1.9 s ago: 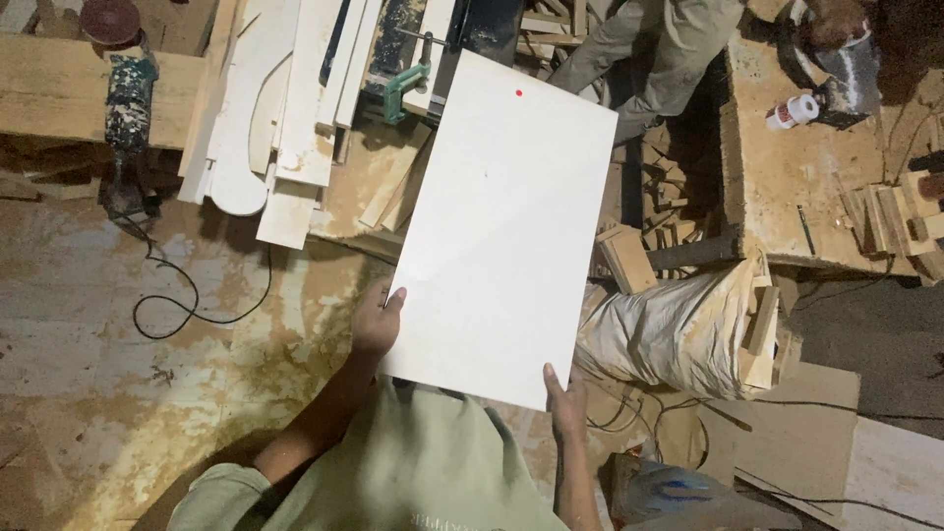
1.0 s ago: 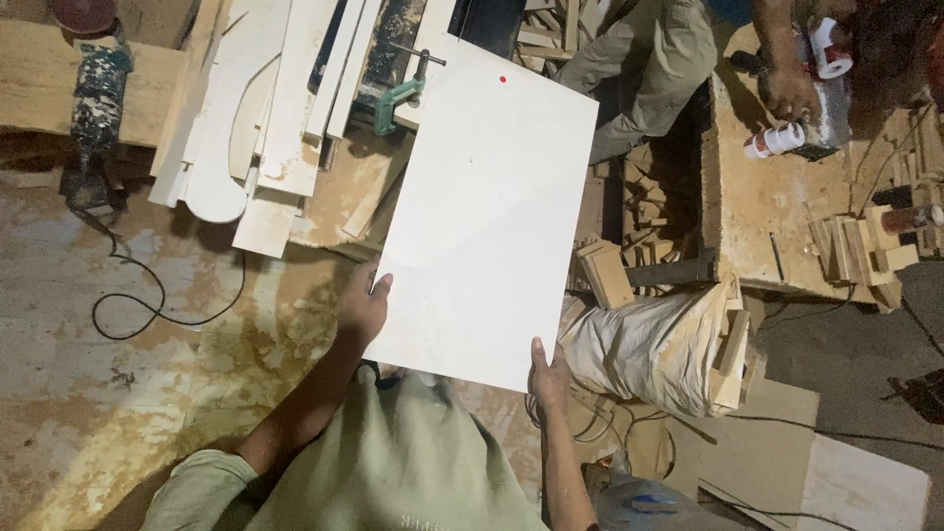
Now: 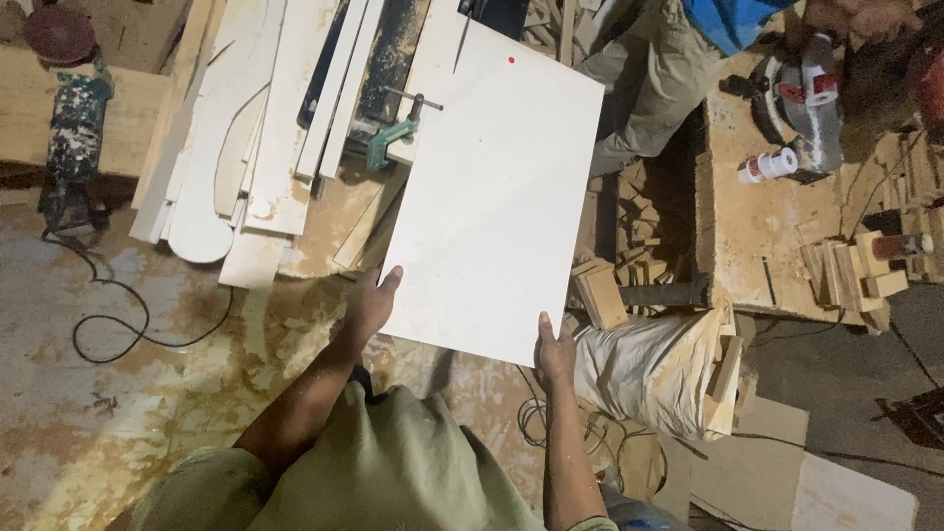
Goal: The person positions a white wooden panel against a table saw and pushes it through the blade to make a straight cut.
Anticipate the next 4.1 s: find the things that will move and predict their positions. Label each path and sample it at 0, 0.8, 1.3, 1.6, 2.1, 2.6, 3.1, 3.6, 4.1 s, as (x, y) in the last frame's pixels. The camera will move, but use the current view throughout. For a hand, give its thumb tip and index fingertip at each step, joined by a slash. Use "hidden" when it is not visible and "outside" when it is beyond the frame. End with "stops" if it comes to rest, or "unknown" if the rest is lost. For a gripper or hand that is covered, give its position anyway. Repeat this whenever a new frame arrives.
white wooden panel with red dot: (493, 192) (500, 151) (504, 120) (508, 110) (512, 89) (518, 81) (522, 68) (526, 53) (531, 34)
left hand: (399, 266)/(382, 275) (412, 212)/(391, 223) (419, 184)/(397, 195) (423, 170)/(403, 183) (472, 227)/(457, 207) (503, 224)/(506, 199) (510, 194)/(506, 175) (506, 181)/(514, 163) (510, 155)/(517, 139)
right hand: (543, 310)/(550, 315) (552, 265)/(558, 275) (558, 245)/(562, 258) (572, 237)/(566, 256) (567, 206)/(579, 228) (569, 192)/(582, 215) (572, 171)/(585, 195) (576, 152)/(589, 176) (567, 134)/(590, 149)

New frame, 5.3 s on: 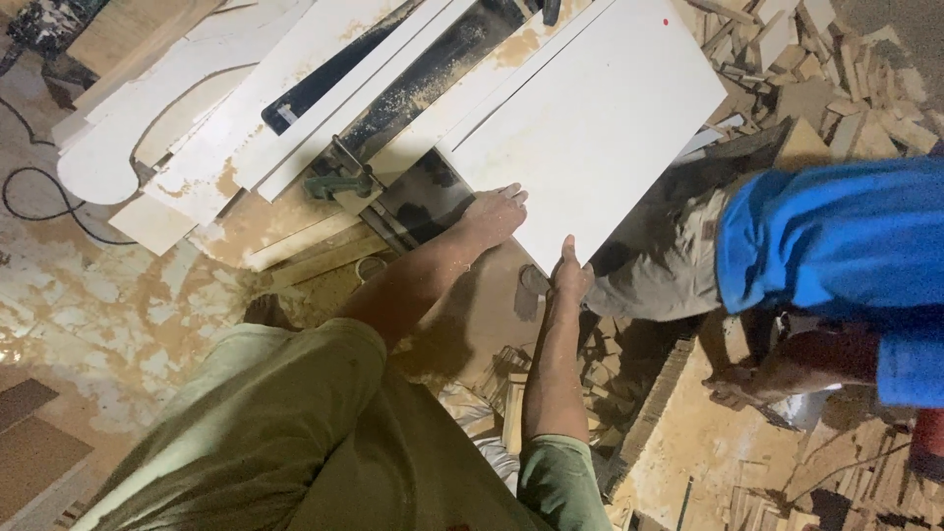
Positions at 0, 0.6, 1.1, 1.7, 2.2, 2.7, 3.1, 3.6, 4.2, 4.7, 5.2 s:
white wooden panel with red dot: (587, 127) (591, 127) (593, 157) (582, 156) (581, 152) (575, 165) (533, 233) (452, 333) (403, 375) (341, 426) (318, 400)
narrow white wooden strip: hidden (535, 76) (532, 81) (532, 81) (527, 56) (521, 62) (428, 5) (402, 61) (384, 58) (377, 84) (377, 84)
left hand: (510, 217)/(511, 217) (515, 215)/(526, 207) (510, 263)/(522, 248) (550, 332)/(566, 322) (490, 86)/(466, 74) (497, 68)/(458, 42) (328, 70)/(323, 76) (287, 149)/(281, 140) (256, 181)/(254, 171) (187, 444)/(198, 398) (179, 401)/(187, 370)
right hand: (567, 239)/(584, 265) (570, 230)/(587, 252) (578, 271)/(593, 290) (597, 252)/(602, 272) (606, 252)/(608, 270) (586, 276)/(568, 300) (521, 367)/(522, 371) (386, 468)/(404, 473) outside outside outside

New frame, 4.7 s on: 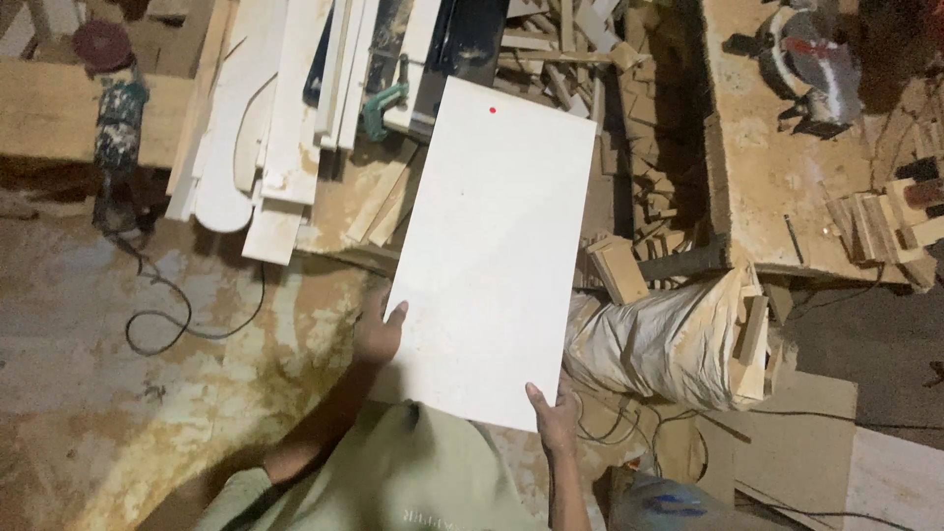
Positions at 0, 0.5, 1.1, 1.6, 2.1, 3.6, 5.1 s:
white wooden panel with red dot: (491, 251) (465, 237) (464, 215) (471, 182) (474, 153) (496, 63) (514, 1)
left hand: (402, 303)/(387, 285) (378, 285)/(368, 275) (384, 263)/(374, 253) (390, 253)/(376, 257) (393, 219)/(381, 230) (413, 142)/(390, 146) (500, 115)/(502, 107)
right hand: (530, 384)/(538, 369) (515, 352)/(523, 352) (516, 323)/(523, 329) (524, 287)/(532, 295) (529, 261)/(539, 269) (542, 174)/(555, 199) (565, 97)/(577, 121)

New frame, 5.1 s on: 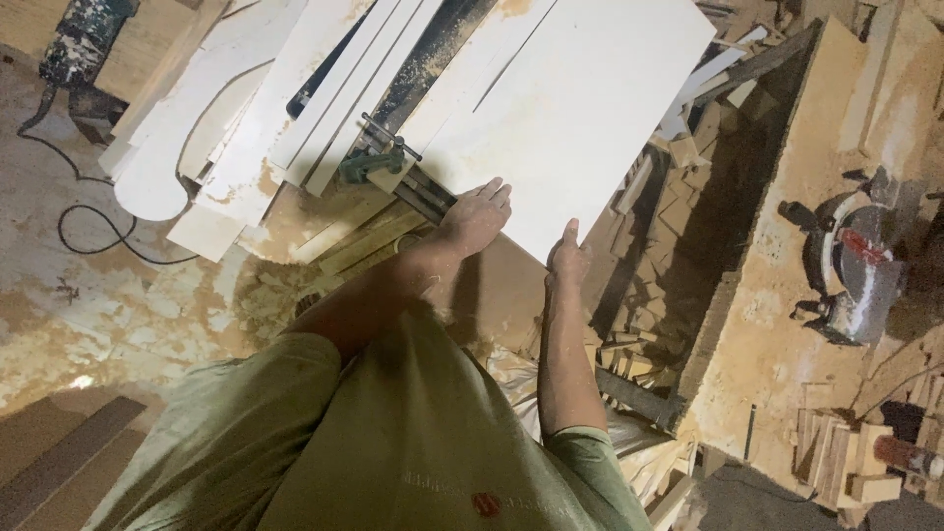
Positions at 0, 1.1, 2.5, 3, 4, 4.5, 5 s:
white wooden panel with red dot: (568, 100) (594, 62) (617, 65) (606, 68) (531, 245) (416, 330) (380, 355)
left hand: (499, 215)/(506, 205) (525, 172)/(531, 165) (566, 185)/(574, 163) (556, 195)/(552, 178) (440, 271)/(429, 280) (289, 364)/(301, 344) (246, 398)/(255, 373)
right hand: (577, 224)/(583, 245) (589, 180)/(608, 198) (636, 165)/(649, 175) (638, 163)/(625, 170) (528, 380)/(533, 368) (390, 480)/(415, 462) (358, 504)/(383, 487)

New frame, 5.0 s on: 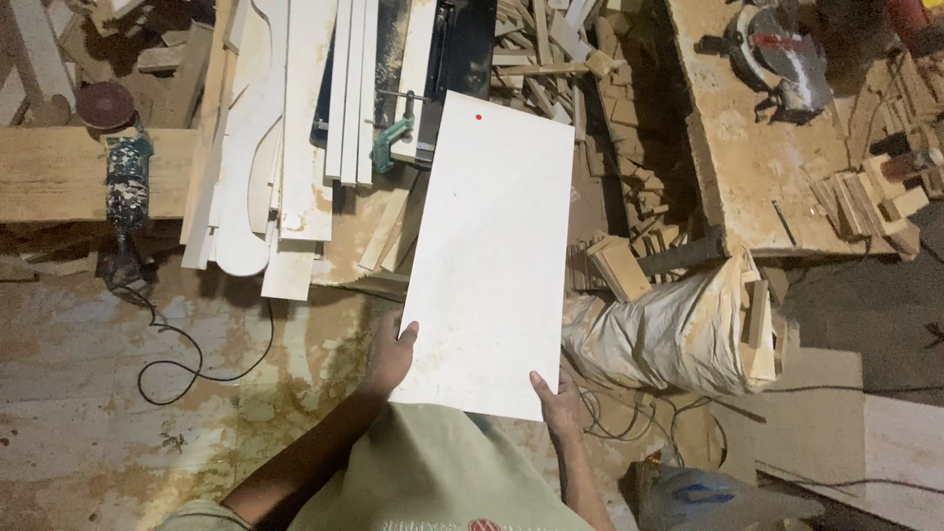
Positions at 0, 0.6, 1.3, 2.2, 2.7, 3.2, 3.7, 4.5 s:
white wooden panel with red dot: (487, 254) (535, 179) (564, 36) (510, 206) (485, 256) (477, 246) (478, 230) (482, 172)
left hand: (414, 323)/(406, 313) (491, 257)/(464, 242) (532, 84)/(500, 88) (434, 286)/(424, 277) (402, 345)/(397, 326) (406, 336)/(398, 327) (406, 314)/(396, 308) (417, 244)/(407, 241)
right hand: (533, 374)/(541, 367) (594, 273)/(600, 271) (630, 97)/(636, 108) (541, 323)/(547, 321) (526, 377)/(530, 368) (523, 353)/(535, 351) (522, 335)/(538, 332) (526, 268)/(538, 270)

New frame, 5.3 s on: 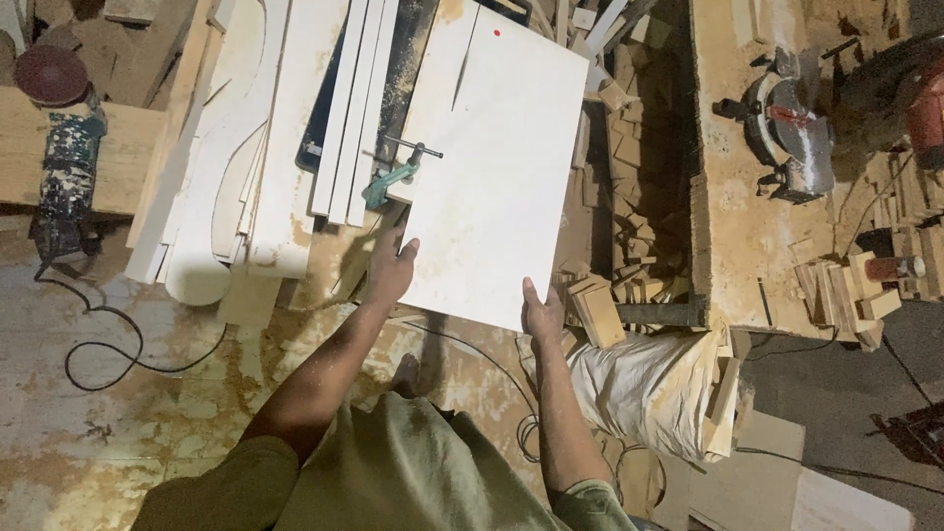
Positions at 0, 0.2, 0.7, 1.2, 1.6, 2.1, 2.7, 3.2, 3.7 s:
white wooden panel with red dot: (494, 170) (497, 154) (497, 129) (513, 111) (514, 92) (517, 72) (527, 50) (535, 28) (554, 13)
left hand: (415, 235)/(403, 225) (420, 219)/(400, 214) (411, 241)/(405, 259) (327, 401)/(324, 365) (329, 381)/(321, 380) (517, 247)/(510, 211) (537, 214)/(516, 165) (538, 193)/(522, 142) (555, 174)/(529, 125)
right hand: (525, 278)/(532, 284) (527, 261)/(534, 272) (534, 238)/(548, 256) (546, 204)/(563, 224) (551, 187)/(571, 201) (557, 172)/(576, 189) (554, 142)/(565, 161) (564, 120)/(572, 143) (572, 101)/(578, 126)

